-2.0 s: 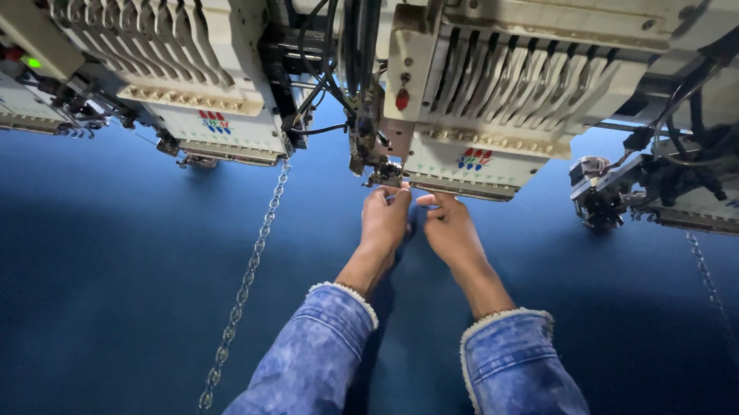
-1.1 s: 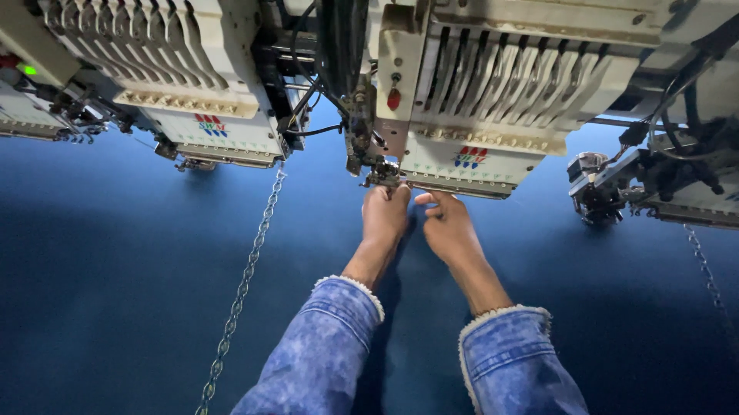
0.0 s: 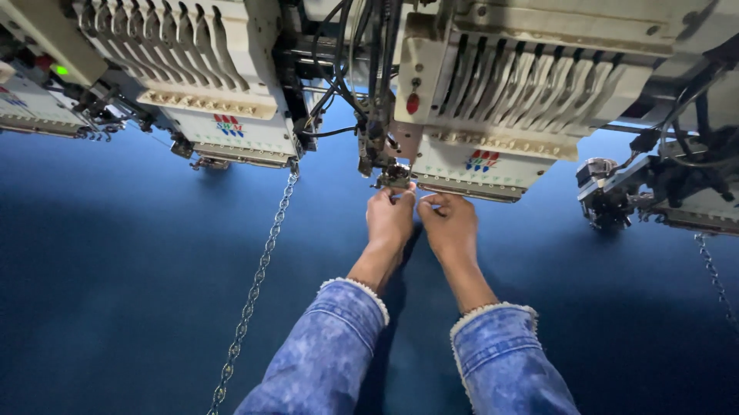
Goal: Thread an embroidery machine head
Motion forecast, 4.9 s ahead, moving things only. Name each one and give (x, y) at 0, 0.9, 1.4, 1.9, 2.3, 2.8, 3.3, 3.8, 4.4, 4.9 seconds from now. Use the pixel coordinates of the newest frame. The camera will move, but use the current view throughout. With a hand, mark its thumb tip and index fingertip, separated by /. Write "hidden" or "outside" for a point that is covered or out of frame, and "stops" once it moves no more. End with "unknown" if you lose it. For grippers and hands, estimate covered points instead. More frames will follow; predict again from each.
left hand: (413, 191)/(412, 195) (416, 193)/(418, 204) (416, 192)/(417, 207) (417, 192)/(419, 206) (412, 194)/(420, 200) (416, 192)/(418, 196) (412, 194)/(417, 187) (409, 195)/(410, 195) (398, 195)/(401, 196) (397, 201)/(401, 199)
right hand: (425, 205)/(423, 201) (435, 217)/(423, 203) (442, 225)/(426, 195) (427, 211)/(426, 195) (423, 203)/(427, 198) (424, 201)/(426, 196) (429, 210)/(424, 196) (429, 199)/(436, 200) (421, 198)/(424, 212) (423, 194)/(425, 200)

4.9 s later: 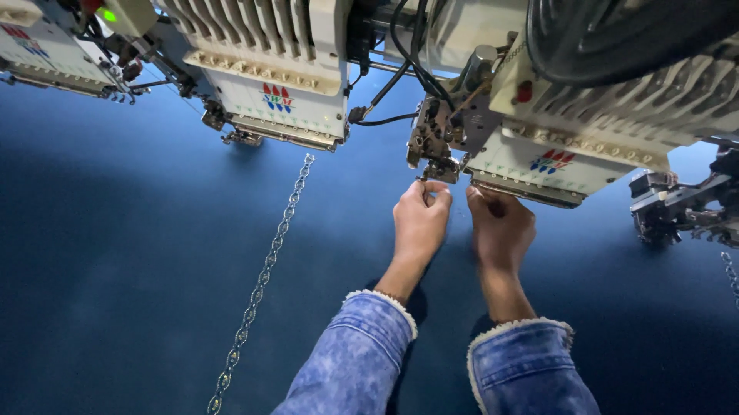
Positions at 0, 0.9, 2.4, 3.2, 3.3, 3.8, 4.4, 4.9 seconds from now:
thin dark embroidery thread: (460, 189) (477, 269) (462, 248) (430, 262) (414, 252) (454, 256) (453, 248) (445, 279)
left hand: (444, 195)/(446, 193) (471, 329)/(477, 334) (398, 287)/(416, 298) (379, 272)/(395, 279) (374, 243)/(380, 249) (424, 285)/(445, 296) (425, 248)/(442, 238) (458, 222)/(462, 243)
right hand: (471, 190)/(472, 196) (481, 230)/(470, 241) (488, 231)/(481, 249) (469, 233)/(468, 241) (449, 258)/(440, 258) (472, 213)/(463, 210) (470, 274)/(470, 270) (454, 358)/(434, 373)

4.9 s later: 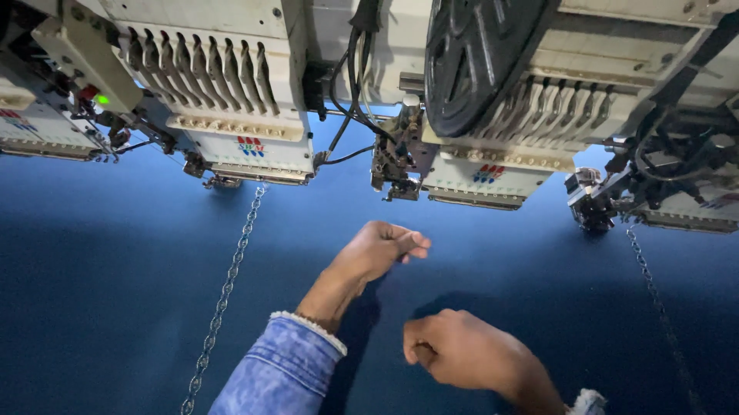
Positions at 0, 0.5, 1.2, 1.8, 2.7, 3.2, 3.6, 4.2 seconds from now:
thin dark embroidery thread: (416, 282) (436, 245) (420, 229) (428, 229) (420, 234) (417, 230) stops
left hand: (420, 232)/(428, 250) (430, 283)/(429, 286) (419, 228)/(419, 225) (422, 224)/(425, 223) (414, 230)/(406, 246) (411, 228)/(411, 237) (404, 230)/(407, 235) (412, 219)/(413, 227)
right hand: (431, 349)/(415, 365) (439, 206)/(388, 236) (425, 229)/(423, 230) (429, 221)/(422, 227) (425, 229)/(415, 236) (424, 232)/(422, 231) (420, 237)/(417, 237) (423, 228)/(418, 231)

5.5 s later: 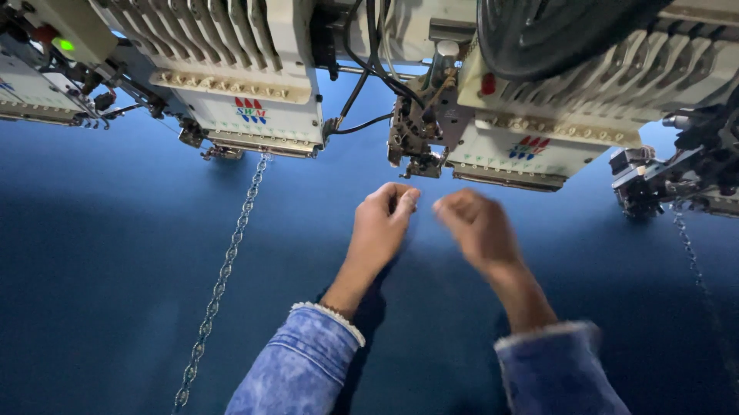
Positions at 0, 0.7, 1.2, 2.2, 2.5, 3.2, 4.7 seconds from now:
thin dark embroidery thread: (427, 205) (441, 234) (435, 232) (439, 227) (438, 223) (441, 227) (449, 198)
left hand: (413, 192)/(415, 199) (442, 294)/(438, 289) (438, 227)/(445, 225) (435, 209)/(434, 234) (434, 215)/(434, 222) (439, 210)/(436, 245) (415, 205)/(414, 223)
right hand: (439, 205)/(438, 211) (484, 250)/(444, 226) (436, 234)/(424, 240) (447, 222)/(436, 230) (451, 219)/(439, 226) (448, 226)/(438, 224) (452, 199)/(448, 210)

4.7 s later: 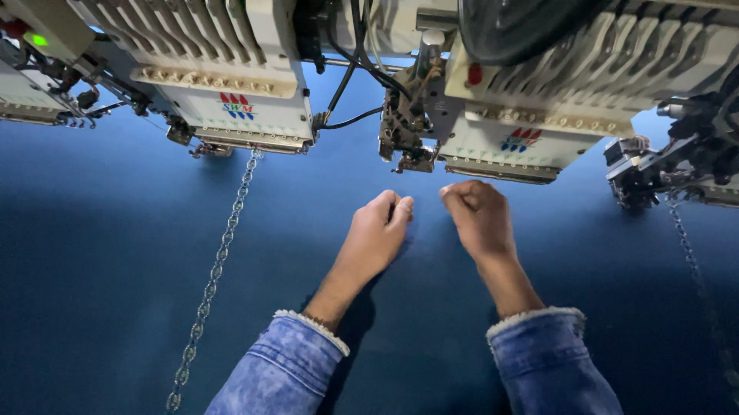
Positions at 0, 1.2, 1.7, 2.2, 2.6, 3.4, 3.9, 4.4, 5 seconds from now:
thin dark embroidery thread: (441, 194) (446, 211) (446, 211) (446, 210) (445, 209) (448, 203) (450, 202) (449, 194) (450, 200)
left hand: (407, 201)/(406, 219) (411, 204)/(405, 225) (410, 203)/(406, 224) (408, 202)/(402, 223) (407, 200)/(403, 219) (436, 172)/(441, 184) (443, 170)/(440, 179) (444, 176)/(440, 179) (441, 179)/(444, 173)
right hand: (444, 194)/(441, 206) (452, 183)/(455, 201) (451, 184)/(456, 201) (456, 182)/(454, 194) (456, 186)/(457, 198) (459, 185)/(466, 201) (459, 182)/(457, 197) (455, 178)/(454, 191) (456, 178)/(459, 196)

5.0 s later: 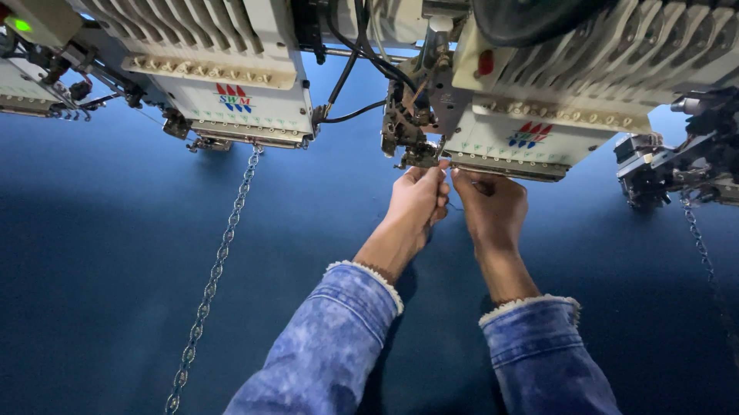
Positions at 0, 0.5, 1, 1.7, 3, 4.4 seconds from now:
thin dark embroidery thread: (451, 196) (451, 185) (450, 179) (427, 188) (424, 209) (430, 223)
left hand: (442, 174)/(445, 168) (448, 166)/(449, 184) (444, 170)/(448, 186) (397, 180)/(404, 178) (353, 299)/(349, 331) (419, 253)/(428, 293)
right hand: (458, 174)/(461, 192) (455, 168)/(464, 194) (460, 177)/(467, 194) (452, 202)/(452, 201) (456, 200)/(446, 196) (440, 206)/(449, 173)

